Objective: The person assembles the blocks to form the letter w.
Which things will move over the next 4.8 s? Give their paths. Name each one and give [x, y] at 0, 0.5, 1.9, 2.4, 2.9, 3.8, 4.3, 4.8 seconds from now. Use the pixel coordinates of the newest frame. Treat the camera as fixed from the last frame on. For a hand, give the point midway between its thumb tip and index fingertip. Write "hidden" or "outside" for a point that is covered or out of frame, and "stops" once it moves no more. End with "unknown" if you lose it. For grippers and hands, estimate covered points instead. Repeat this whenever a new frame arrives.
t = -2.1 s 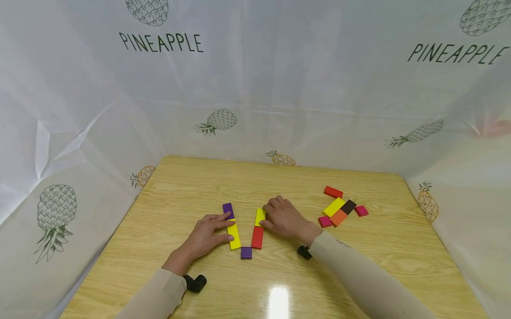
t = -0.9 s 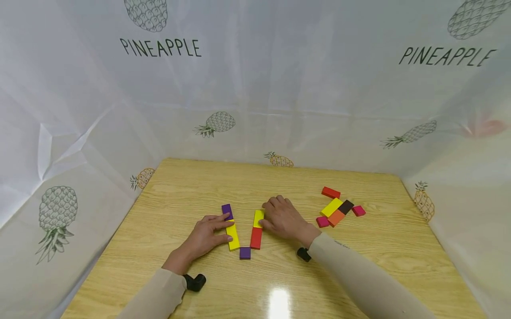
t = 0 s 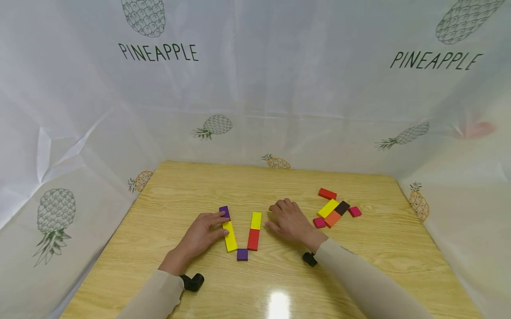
pink square block: [319, 222] hidden [319, 222] [317, 222] [302, 217] [270, 210] [267, 209] [266, 210]
left hand: [229, 229] [256, 233] stops
right hand: [269, 219] [286, 221] [325, 226] [323, 226] [308, 221] [273, 212] stops

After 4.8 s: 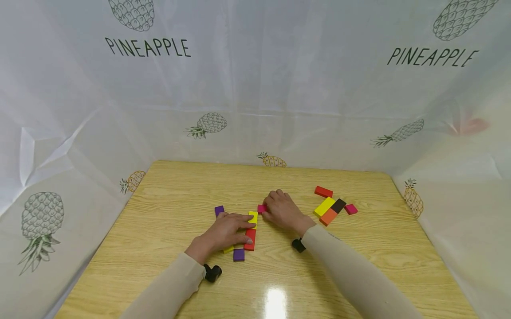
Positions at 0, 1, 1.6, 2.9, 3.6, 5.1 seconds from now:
orange block: [328, 216] [328, 216] [328, 216] [326, 217] [320, 220] [274, 222]
right hand: [266, 212] [267, 210] [288, 209] [330, 223] [325, 223] [277, 225]

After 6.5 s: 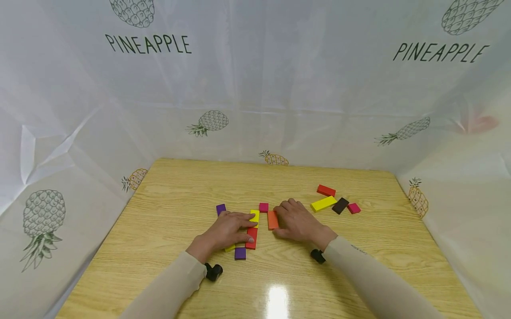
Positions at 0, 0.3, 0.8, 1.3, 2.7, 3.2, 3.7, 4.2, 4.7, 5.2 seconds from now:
black block: [340, 206] [340, 206] [340, 206] hidden [341, 204] [332, 204] [310, 213] [295, 229] [286, 241] [286, 242]
right hand: [275, 223] [282, 220] [298, 213] [329, 205] [348, 209] [338, 209] [317, 217] [300, 232] [290, 245] [291, 246]

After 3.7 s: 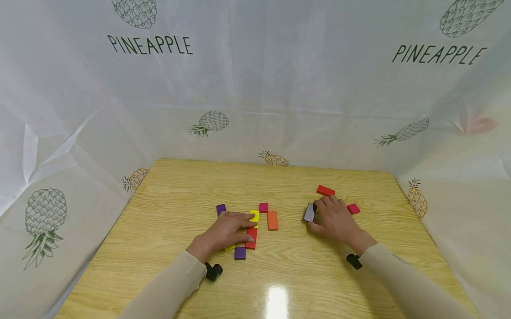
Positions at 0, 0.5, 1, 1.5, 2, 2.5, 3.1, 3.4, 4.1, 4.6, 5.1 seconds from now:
black block: [310, 213] [295, 229] [286, 240] [286, 242] [277, 241] stops
right hand: [316, 217] [300, 232] [290, 245] [290, 246] [282, 245] [278, 245] [278, 244] [278, 244] [287, 235] [302, 224] [315, 221]

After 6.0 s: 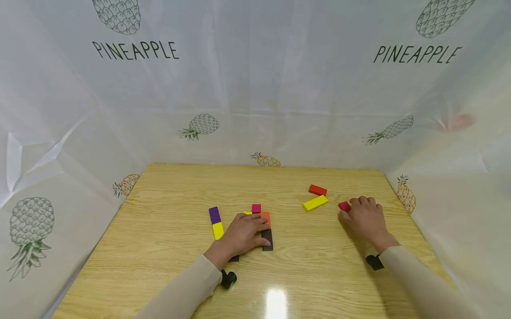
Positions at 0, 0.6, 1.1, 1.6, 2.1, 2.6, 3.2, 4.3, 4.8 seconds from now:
pink square block: [344, 206] [345, 209] [335, 213] [311, 224] [289, 241] [279, 255] stops
right hand: [352, 211] [353, 214] [343, 218] [318, 230] [294, 246] [282, 259] [281, 259] [294, 234] [305, 217]

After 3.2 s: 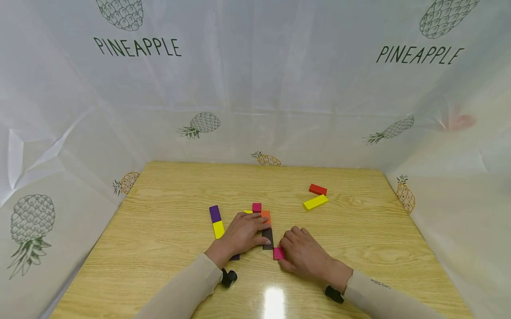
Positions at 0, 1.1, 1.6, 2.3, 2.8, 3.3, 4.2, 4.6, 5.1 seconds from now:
long yellow block: [315, 202] [315, 202] [315, 202] [311, 207] [318, 206] [318, 204] [315, 209] [306, 219] [294, 228]
right hand: [282, 258] [295, 233] [306, 216] [312, 213] [321, 211] [323, 210] [321, 216] [312, 224] [299, 234]

